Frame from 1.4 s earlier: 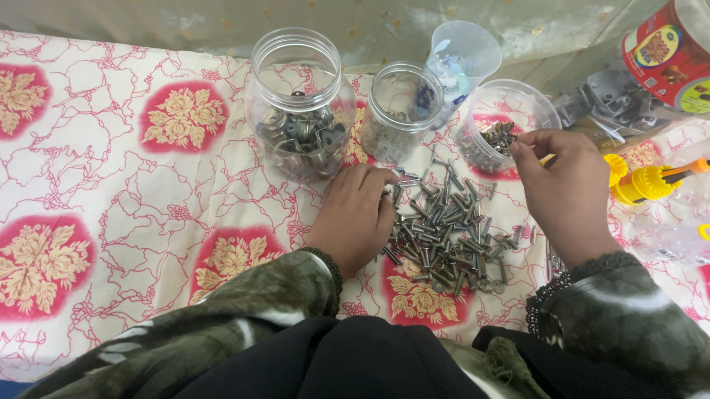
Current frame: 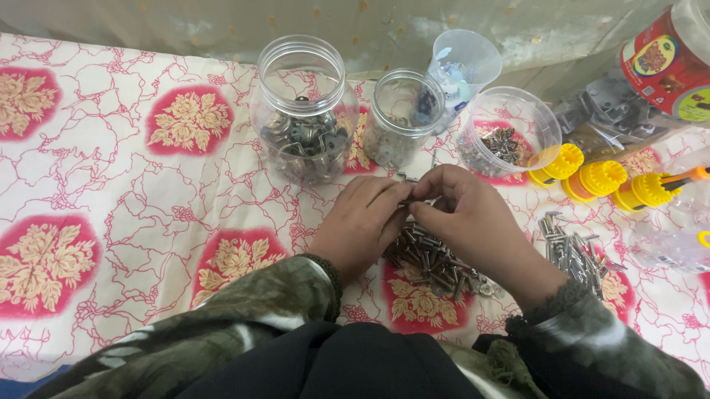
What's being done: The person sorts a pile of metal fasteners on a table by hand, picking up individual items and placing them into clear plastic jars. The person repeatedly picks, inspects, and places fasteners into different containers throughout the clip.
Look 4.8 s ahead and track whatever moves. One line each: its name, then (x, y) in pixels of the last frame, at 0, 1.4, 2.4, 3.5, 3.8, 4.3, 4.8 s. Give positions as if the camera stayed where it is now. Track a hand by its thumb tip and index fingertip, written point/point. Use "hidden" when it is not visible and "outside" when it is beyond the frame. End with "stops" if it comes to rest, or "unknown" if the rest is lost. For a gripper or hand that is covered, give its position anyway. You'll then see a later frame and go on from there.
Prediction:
tall wide-mouth clear plastic jar: hidden (709, 167) outside (348, 183) (303, 157) (315, 132) (326, 136)
narrow-neck clear jar of metal parts: (304, 113) (304, 113) (304, 113) (304, 113) (360, 102) (369, 62) (452, 80)
left hand: (405, 216)/(409, 184) (412, 247)/(417, 235) (405, 261)/(372, 232) (396, 260)/(318, 197) (361, 222)/(283, 168) (360, 193)/(284, 144) (379, 243)/(296, 197)
right hand: (417, 210)/(421, 200) outside outside (457, 147)/(442, 87) (383, 127)/(382, 95) (407, 58)/(385, 21) (451, 312)/(438, 267)

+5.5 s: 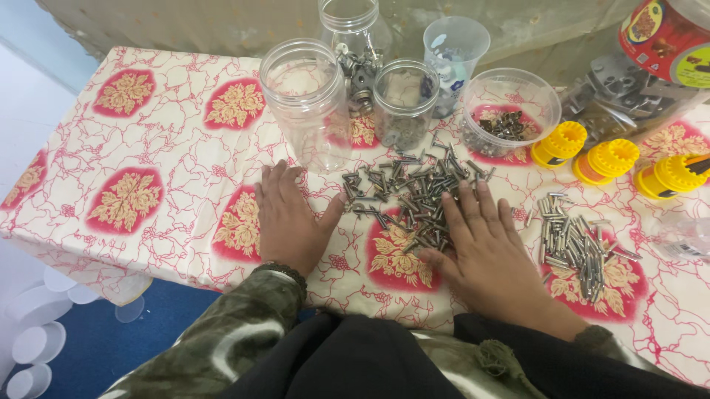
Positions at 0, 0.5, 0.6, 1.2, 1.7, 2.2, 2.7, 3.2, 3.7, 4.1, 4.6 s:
tall wide-mouth clear plastic jar: (307, 105) (307, 105) (307, 105) (342, 121) (349, 123) (323, 114) (330, 107) stops
small metal screw: hidden hidden (446, 190) (374, 45) (381, 124) hidden hidden hidden hidden hidden hidden
small metal screw: hidden hidden hidden hidden hidden hidden hidden (438, 166) (305, 73) hidden hidden
left hand: (343, 199)/(295, 167) (343, 191)/(293, 167) (340, 174)/(277, 149) (344, 170)/(288, 119) (350, 172)/(296, 119) (349, 173)/(282, 128) (403, 196)/(395, 168) (441, 180)/(435, 168) (299, 73)/(304, 58) (309, 72)/(314, 55) (434, 185)/(436, 174)
right hand: (424, 251)/(451, 192) (452, 196)/(449, 178) (451, 198)/(448, 186) (384, 67)/(373, 46) (402, 128)/(390, 117) (439, 180)/(432, 163) (448, 188)/(439, 176) (453, 175)/(446, 167) (479, 236)/(471, 222) (476, 229)/(469, 213) (458, 200)/(458, 188)

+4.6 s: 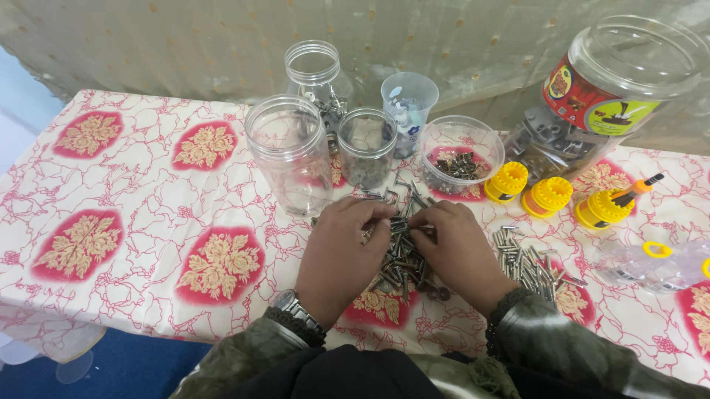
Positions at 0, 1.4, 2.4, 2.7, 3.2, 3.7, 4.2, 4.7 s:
small metal screw: hidden hidden (409, 241) (389, 212) (278, 122) hidden hidden hidden
small metal screw: hidden hidden hidden hidden hidden hidden (407, 239) (372, 184)
left hand: (387, 222)/(389, 212) (291, 131)/(279, 129) (409, 258)/(405, 236) (384, 217)/(384, 208) (274, 125)/(270, 121) (273, 118)/(265, 103) (410, 253)/(414, 224) (369, 182)/(355, 183)
right hand: (413, 234)/(413, 222) (419, 259)/(414, 246) (426, 231)/(420, 225) (423, 230)/(415, 229) (419, 263)/(418, 244) (420, 259)/(426, 247) (420, 243)/(410, 243) (430, 245)/(431, 240)

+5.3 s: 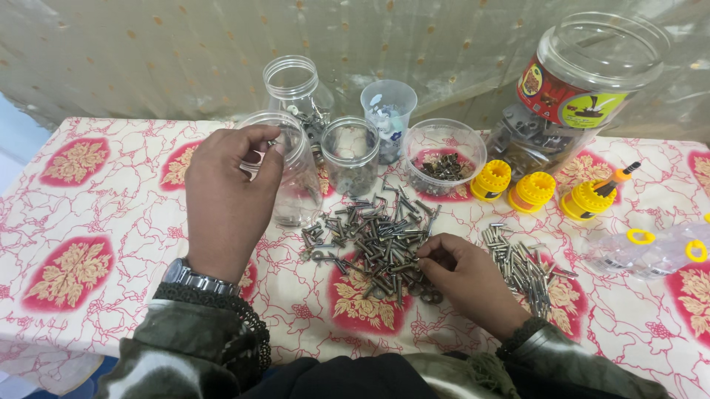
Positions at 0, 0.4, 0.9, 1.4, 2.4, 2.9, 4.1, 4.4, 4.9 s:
small metal screw: hidden hidden hidden hidden hidden hidden (377, 225) (260, 122) (285, 142)
left hand: (279, 147)/(274, 133) (278, 151)/(277, 136) (292, 185)/(294, 179) (398, 273)/(381, 228) (267, 150)/(278, 139) (268, 149)/(279, 140) (375, 231)/(370, 215) (272, 128)/(263, 114) (279, 147)/(282, 141)
right hand: (423, 264)/(423, 259) (423, 259)/(421, 252) (415, 232)/(410, 220) (403, 252)/(399, 246) (438, 233)/(420, 211) (435, 233)/(422, 219) (407, 253)/(401, 242) (383, 292)/(386, 245) (385, 297)/(383, 251)

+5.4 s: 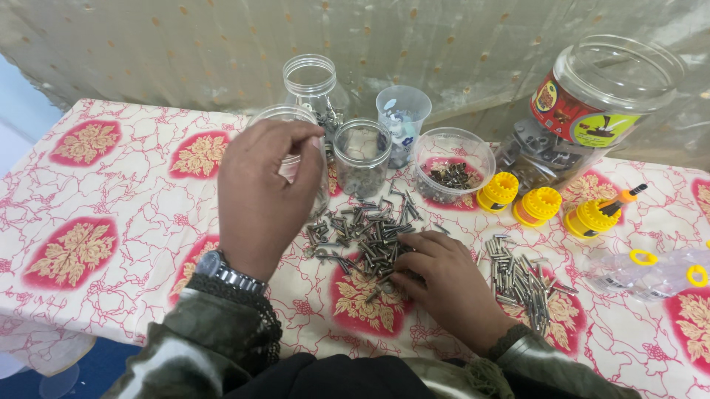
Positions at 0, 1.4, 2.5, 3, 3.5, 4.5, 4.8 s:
left hand: (314, 145)/(315, 136) (290, 146)/(288, 137) (372, 224)/(380, 211) (383, 248)/(390, 239) (405, 241)/(406, 225) (283, 144)/(282, 129) (323, 165)/(312, 146)
right hand: (397, 281)/(400, 269) (422, 243)/(420, 231) (430, 242)/(424, 228) (429, 242)/(424, 231) (427, 224)/(418, 217) (428, 246)/(429, 240) (431, 242)/(432, 233)

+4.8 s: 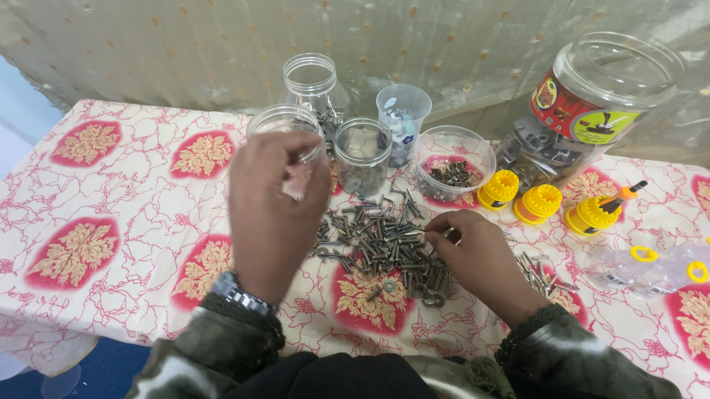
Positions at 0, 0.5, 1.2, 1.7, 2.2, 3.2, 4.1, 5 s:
small metal screw: hidden (400, 248) (386, 216) (291, 130) hidden hidden hidden hidden
left hand: (324, 163)/(313, 144) (395, 247)/(391, 243) (383, 220)/(378, 219) (288, 135)/(284, 125) (286, 130)/(281, 122) (418, 270)/(410, 235) (396, 256)/(393, 237) (349, 158)/(342, 151)
right hand: (432, 240)/(433, 231) (404, 254)/(401, 253) (420, 233)/(411, 224) (419, 237)/(420, 232) (421, 239)/(421, 234) (448, 254)/(447, 238) (413, 262)/(408, 239) (424, 248)/(418, 241)

